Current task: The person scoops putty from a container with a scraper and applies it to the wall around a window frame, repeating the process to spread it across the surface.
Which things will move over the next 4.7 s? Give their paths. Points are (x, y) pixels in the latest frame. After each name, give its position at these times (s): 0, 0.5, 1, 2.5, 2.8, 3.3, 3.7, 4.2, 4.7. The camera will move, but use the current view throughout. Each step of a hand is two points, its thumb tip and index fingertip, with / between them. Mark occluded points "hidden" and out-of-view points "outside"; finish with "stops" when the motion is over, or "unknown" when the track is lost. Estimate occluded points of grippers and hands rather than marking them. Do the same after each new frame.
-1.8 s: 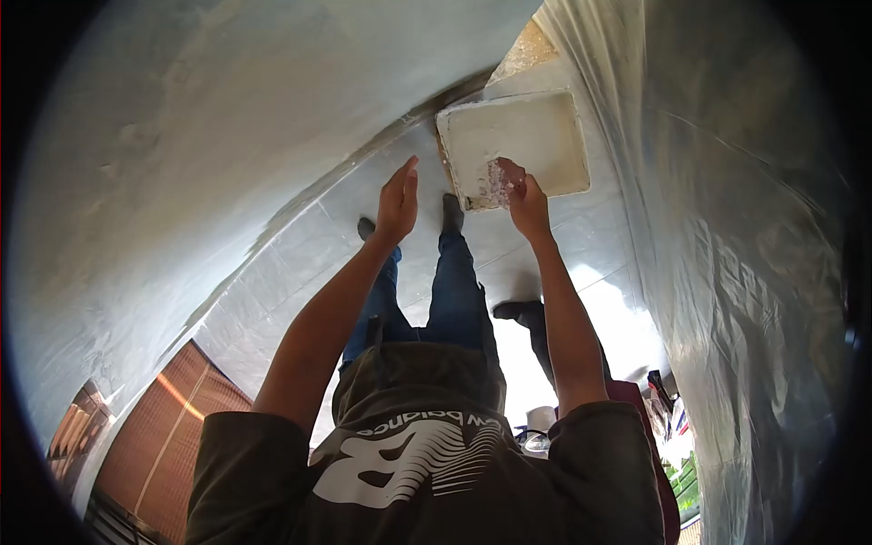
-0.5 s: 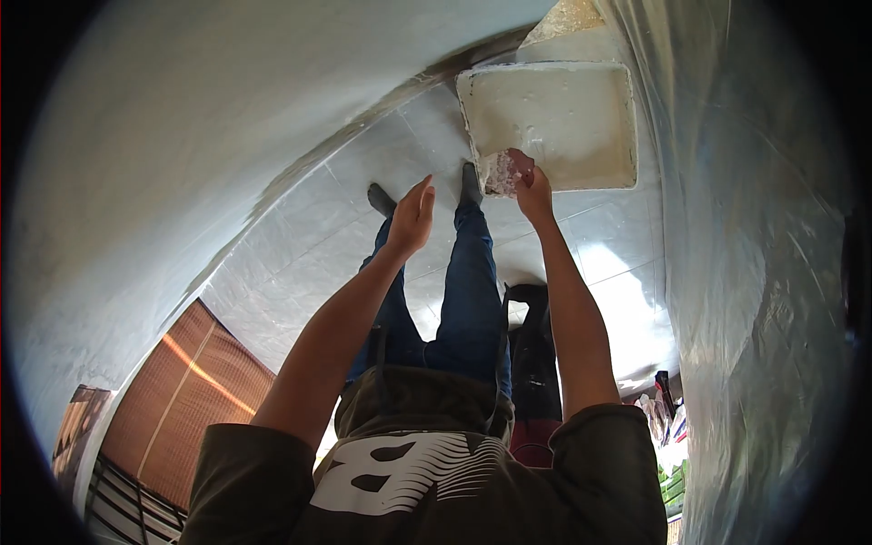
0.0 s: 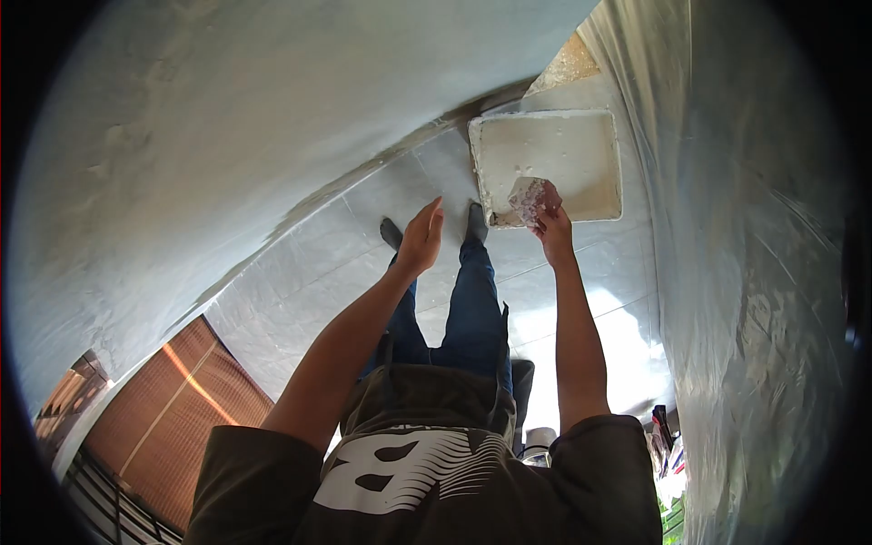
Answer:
red putty-stained plastic scraper: (534, 200) (552, 194) (531, 244) (132, 465) (126, 469) (80, 474) hidden hidden hidden
left hand: (439, 212)/(438, 197) (418, 191)/(433, 153) (255, 300)/(301, 179) unknown
right hand: (537, 208)/(540, 195) (559, 213)/(564, 180) (536, 294)/(561, 209) (162, 487)/(130, 468) (146, 486)/(124, 470) (97, 488)/(74, 471) unknown

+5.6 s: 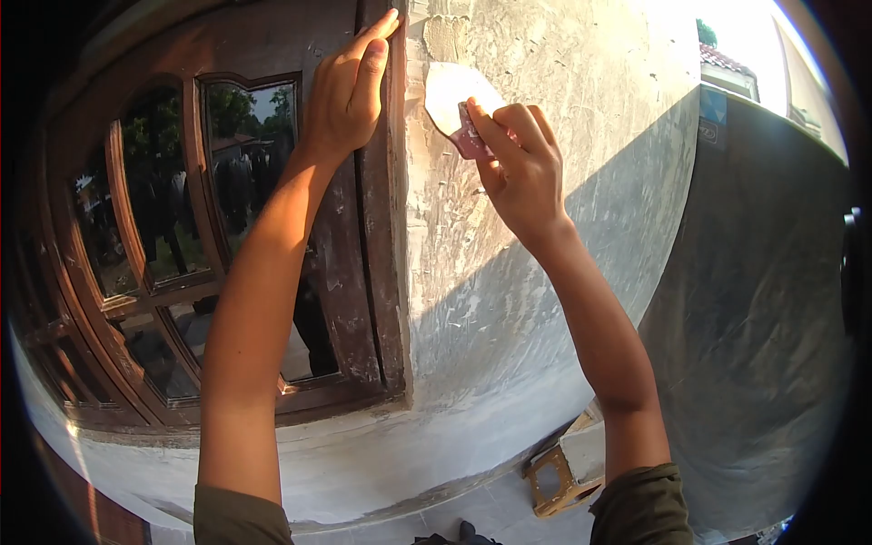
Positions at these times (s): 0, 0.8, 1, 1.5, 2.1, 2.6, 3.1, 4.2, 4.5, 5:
red putty-stained plastic scraper: (463, 109) (455, 48) (440, 96) (434, 57) (442, 69) (449, 47) (451, 71) (445, 84) (426, 114) (438, 86)
left hand: (378, 38)/(395, 15) (369, 38)/(393, 18) (364, 36)/(394, 18) (353, 33)/(384, 17) (353, 31)/(392, 19) (349, 33)/(384, 19) (331, 26)/(381, 15) (324, 25)/(361, 24) (344, 14)/(392, 18) (316, 24)/(316, 60)
right hand: (477, 149)/(467, 105) (474, 84)/(461, 45) (460, 140)/(445, 96) (454, 84)/(443, 58) (459, 109)/(449, 65) (458, 86)/(456, 47) (464, 119)/(457, 75) (462, 131)/(453, 89) (446, 157)/(433, 113) (459, 126)/(446, 86)

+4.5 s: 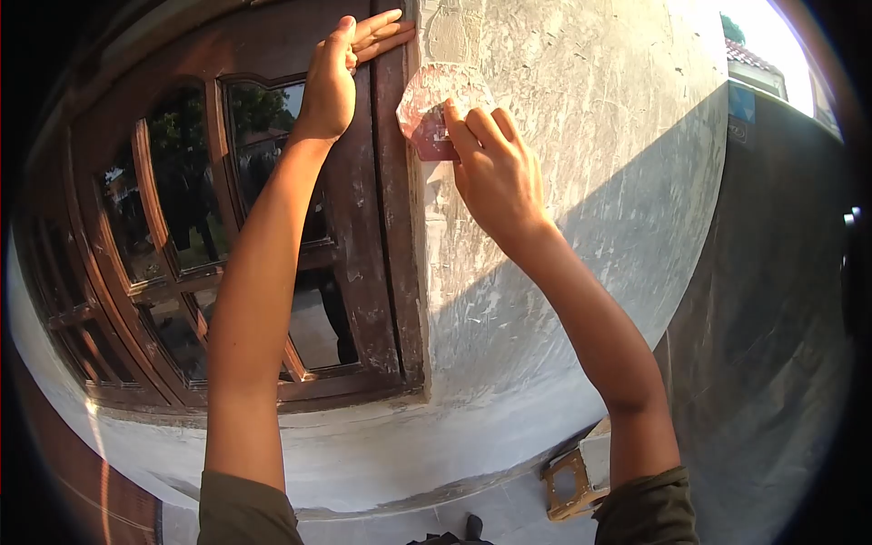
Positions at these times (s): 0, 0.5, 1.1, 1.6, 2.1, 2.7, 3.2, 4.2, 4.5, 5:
red putty-stained plastic scraper: (441, 109) (453, 81) (451, 90) (450, 60) (453, 57) (464, 76) (470, 71) (458, 104) (456, 77) (474, 49)
left hand: (352, 15)/(402, 16) (330, 24)/(334, 59) (360, 5)/(370, 48) (330, 23)/(334, 52) (338, 23)/(339, 60) (348, 18)/(361, 56) (334, 25)/(332, 62) (364, 11)/(365, 53) (344, 14)/(397, 12) (339, 18)/(353, 54)
right hand: (463, 151)/(448, 108) (476, 120)/(461, 81) (473, 130)/(460, 87) (477, 90)/(461, 53) (474, 92)/(463, 55) (483, 113)/(471, 77) (489, 109)/(479, 71) (478, 152)/(465, 103) (468, 119)/(464, 81) (492, 85)/(488, 51)

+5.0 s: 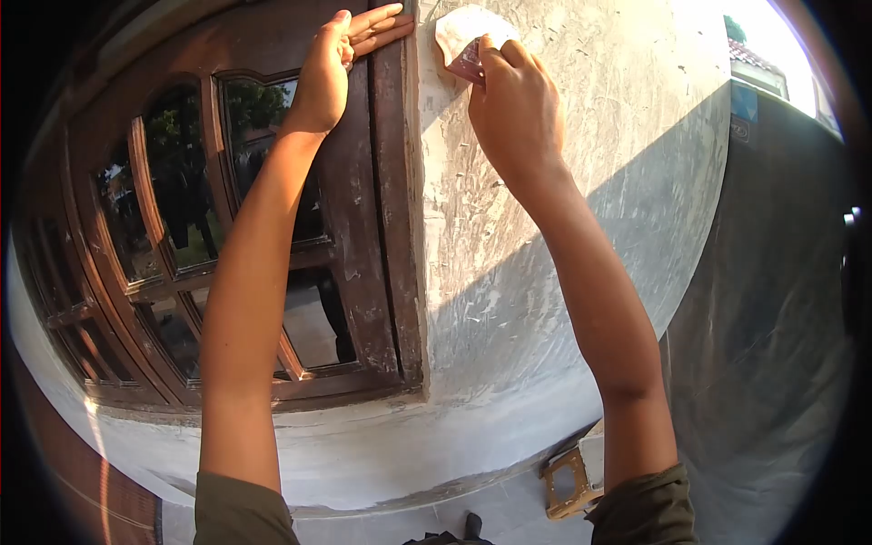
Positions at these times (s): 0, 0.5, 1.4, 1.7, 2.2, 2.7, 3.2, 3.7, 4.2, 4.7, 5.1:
red putty-stained plastic scraper: (473, 44) (480, 47) (392, 214) (501, 210) (605, 245) (695, 269) (700, 341) (633, 435) (605, 469) (598, 471) (606, 470)
left hand: (335, 13)/(349, 49) (352, 12)/(398, 7) (326, 15)/(346, 49) (329, 24)/(372, 14) (496, 205)/(515, 138) (668, 256)/(672, 211) (681, 321)/(683, 302) (624, 400)/(621, 398) (595, 444)/(593, 445) (589, 451)/(587, 452) unknown
right hand: (491, 80)/(487, 45) (495, 84)/(493, 71) (417, 256)/(392, 208) (498, 245)/(484, 235) (606, 261)/(595, 253) (700, 277)/(690, 270) (703, 345)/(701, 341) (638, 437)/(639, 434) (612, 471)/(612, 467) (603, 475)/(603, 471) (610, 473)/(611, 469)

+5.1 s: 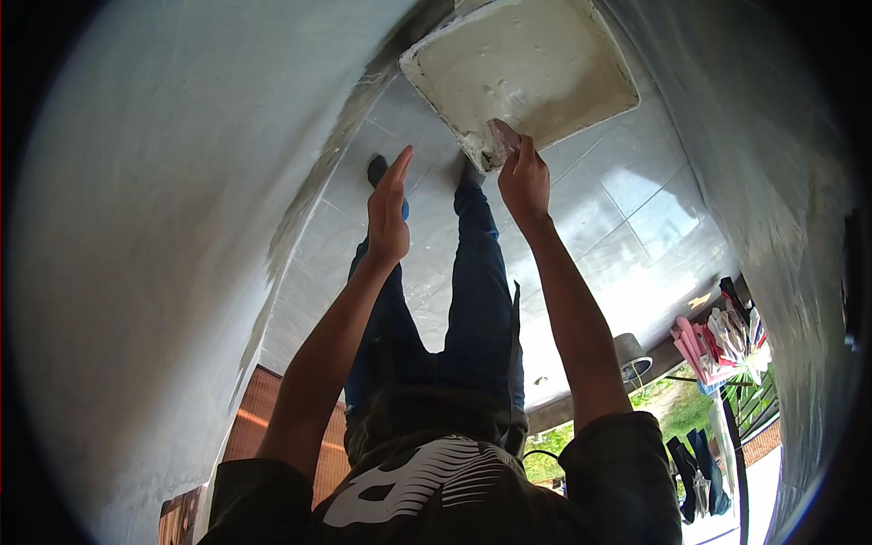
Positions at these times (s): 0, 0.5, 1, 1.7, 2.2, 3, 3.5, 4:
red putty-stained plastic scraper: (500, 142) (485, 136) (480, 134) (543, 129) (565, 119) (477, 134) (478, 132) (482, 128)
right hand: (512, 152)/(515, 138) (498, 143)/(498, 130) (496, 148)/(494, 135) (547, 141)/(556, 134) (568, 128)/(574, 123) (492, 140)/(491, 129) (496, 130)/(494, 119) (497, 123)/(494, 113)

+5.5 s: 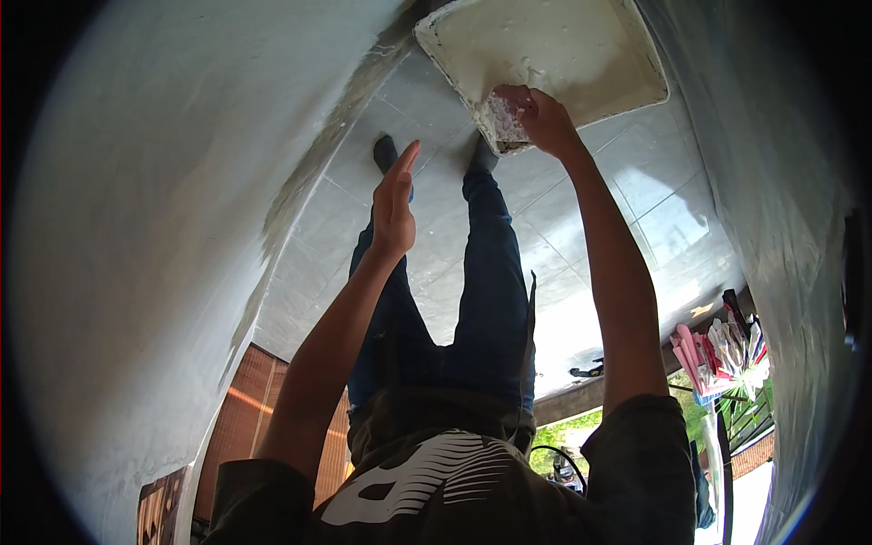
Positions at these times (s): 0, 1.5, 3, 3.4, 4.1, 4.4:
red putty-stained plastic scraper: (507, 113) (676, 118) (799, 163) hidden hidden hidden
left hand: (402, 171)/(413, 144) (262, 385)/(257, 262) (226, 441)/(180, 323) (196, 467)/(129, 353) unknown
right hand: (521, 110)/(523, 98) (699, 140)/(702, 98) (810, 198)/(831, 171) unknown

